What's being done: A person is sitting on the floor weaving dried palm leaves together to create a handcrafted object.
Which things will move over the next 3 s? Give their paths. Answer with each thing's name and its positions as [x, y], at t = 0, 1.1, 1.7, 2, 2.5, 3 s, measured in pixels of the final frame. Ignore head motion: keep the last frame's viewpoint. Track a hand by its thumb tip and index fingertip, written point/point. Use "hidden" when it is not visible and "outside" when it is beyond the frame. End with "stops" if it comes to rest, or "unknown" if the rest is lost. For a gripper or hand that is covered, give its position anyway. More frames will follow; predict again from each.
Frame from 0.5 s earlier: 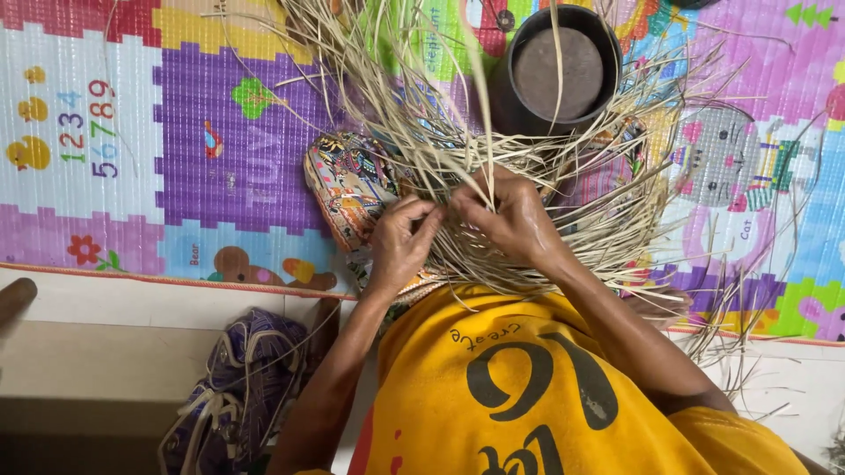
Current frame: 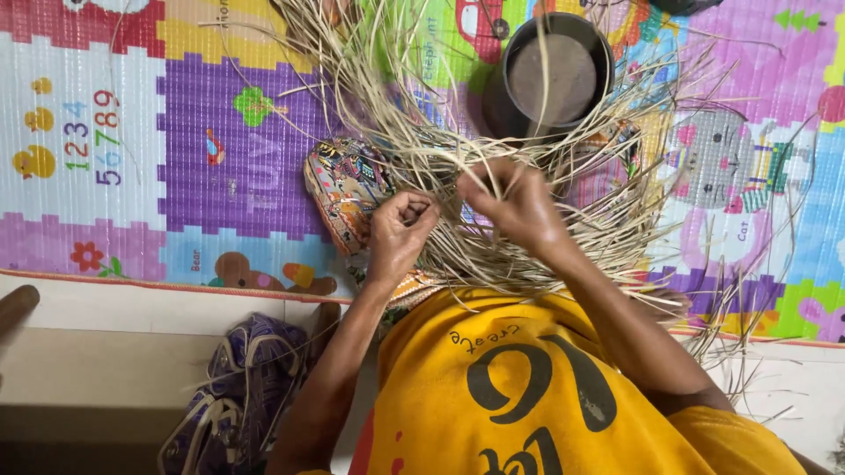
left hand: [438, 207]/[438, 204] [451, 218]/[449, 227] [446, 205]/[442, 213] [442, 203]/[439, 214] [452, 204]/[447, 217] [445, 204]/[438, 212]
right hand: [462, 205]/[469, 195] [463, 239]/[472, 250] [473, 182]/[483, 172] [452, 210]/[458, 197] [467, 242]/[467, 246] [457, 213]/[463, 210]

